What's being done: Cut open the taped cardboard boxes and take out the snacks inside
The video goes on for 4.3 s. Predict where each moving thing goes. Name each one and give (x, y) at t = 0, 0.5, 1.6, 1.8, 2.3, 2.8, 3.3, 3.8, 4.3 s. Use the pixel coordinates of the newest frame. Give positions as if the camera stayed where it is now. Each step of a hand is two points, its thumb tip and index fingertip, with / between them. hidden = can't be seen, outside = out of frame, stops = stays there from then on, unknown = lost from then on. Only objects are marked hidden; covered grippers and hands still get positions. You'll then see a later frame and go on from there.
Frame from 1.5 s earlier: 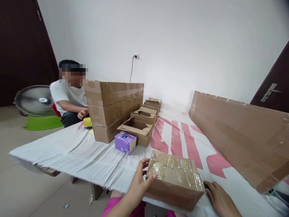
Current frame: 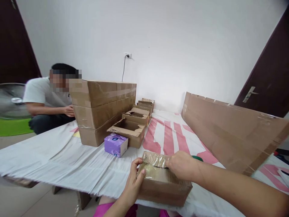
small taped cardboard box: (163, 180) (164, 178) (164, 177) (165, 178) (167, 178) (167, 178) (168, 180) (171, 175) (168, 175)
green utility knife: (186, 159) (184, 163) (200, 180) (205, 193) hidden hidden hidden (235, 190) (235, 190)
left hand: (143, 167)/(142, 161) (143, 168)/(142, 161) (144, 174)/(141, 158) (144, 177)/(143, 164) (148, 186)/(149, 174) (136, 180)/(137, 175) (141, 183)/(145, 179) (166, 182)/(163, 174) (153, 182)/(146, 157)
right hand: (176, 168)/(172, 169) (183, 163)/(182, 165) (198, 178)/(194, 176) (194, 176)/(190, 175) (180, 198)/(172, 178) (180, 198)/(182, 180) (182, 203)/(183, 177) (184, 208)/(182, 173) (191, 203)/(188, 161)

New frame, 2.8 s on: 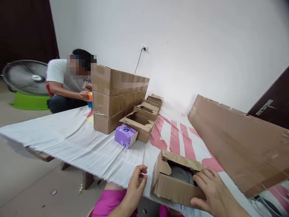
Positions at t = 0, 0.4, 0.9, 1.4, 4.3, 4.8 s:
small taped cardboard box: (177, 178) (180, 181) (182, 176) (178, 176) (176, 178) (170, 177)
teal and pink soft pack with white lid: (181, 175) (181, 175) (181, 175) (181, 175) (181, 175) (169, 170)
left hand: (146, 174)/(146, 170) (154, 179)/(159, 176) (177, 182)/(173, 174) (163, 179)/(156, 153) unknown
right hand: (190, 201)/(193, 184) (192, 206)/(193, 181) (195, 212)/(192, 176) (201, 208)/(197, 165) (161, 164)/(152, 152) (181, 179)/(172, 167)

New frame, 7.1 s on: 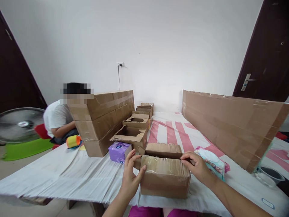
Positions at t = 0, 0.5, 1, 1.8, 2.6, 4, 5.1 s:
small taped cardboard box: (164, 172) (165, 171) (167, 171) (170, 185) (169, 185) (170, 183) (165, 188)
left hand: (143, 165)/(141, 158) (144, 167)/(146, 160) (135, 173)/(138, 162) (150, 196)/(149, 198) (148, 193)/(147, 188) (153, 179)/(156, 166) (163, 198)/(165, 191)
right hand: (183, 159)/(182, 161) (183, 160)/(183, 161) (191, 155)/(184, 156) (184, 159)/(182, 157) (188, 162)/(184, 163) (188, 162)/(184, 165) (186, 171)/(184, 173)

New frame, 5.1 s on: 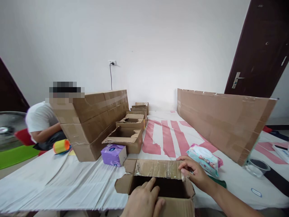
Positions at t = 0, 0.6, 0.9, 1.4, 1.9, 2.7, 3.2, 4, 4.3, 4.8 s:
small taped cardboard box: (160, 188) (161, 185) (161, 186) (159, 188) (158, 191) (159, 190) (159, 190) (161, 189) (162, 189) (161, 181)
left hand: (158, 199)/(160, 192) (160, 195)/(162, 180) (161, 196)/(163, 179) (151, 168)/(157, 164) (153, 177)/(149, 166) (153, 175)/(148, 163) (153, 176)/(148, 164) (152, 175)/(149, 169) (152, 175)/(148, 170) (153, 183)/(153, 174)
right hand: (181, 170)/(179, 172) (175, 168)/(174, 161) (165, 176)/(163, 163) (166, 176)/(163, 177) (171, 187)/(171, 186) (180, 173)/(174, 172) (180, 174)/(175, 173) (188, 166)/(179, 161) (189, 166)/(181, 161) (180, 166)/(175, 159)

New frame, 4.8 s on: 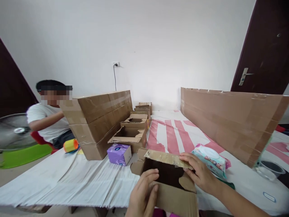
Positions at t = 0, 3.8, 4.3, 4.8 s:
small taped cardboard box: (166, 181) (163, 171) (164, 171) (160, 170)
left hand: (158, 183)/(158, 175) (152, 164)/(152, 161) (144, 165)/(139, 154) (146, 148)/(146, 148)

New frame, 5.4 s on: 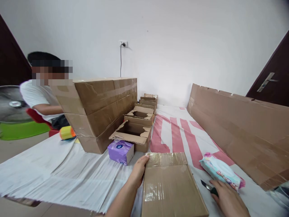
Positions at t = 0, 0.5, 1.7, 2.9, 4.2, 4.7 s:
small taped cardboard box: (171, 187) (172, 186) (166, 183) (166, 182) (169, 183) (173, 185)
green utility knife: (214, 191) (207, 168) (159, 168) (158, 168) (162, 170) (162, 164)
left hand: (151, 154)/(153, 158) (156, 164)/(158, 159) (154, 162)/(155, 161) (153, 160)/(153, 161) (156, 162)/(158, 162) (160, 165)/(163, 163)
right hand: (213, 192)/(207, 183) (208, 175)/(205, 163) (167, 173)/(160, 163) (166, 173)/(159, 163) (170, 174)/(163, 166) (169, 168)/(163, 159)

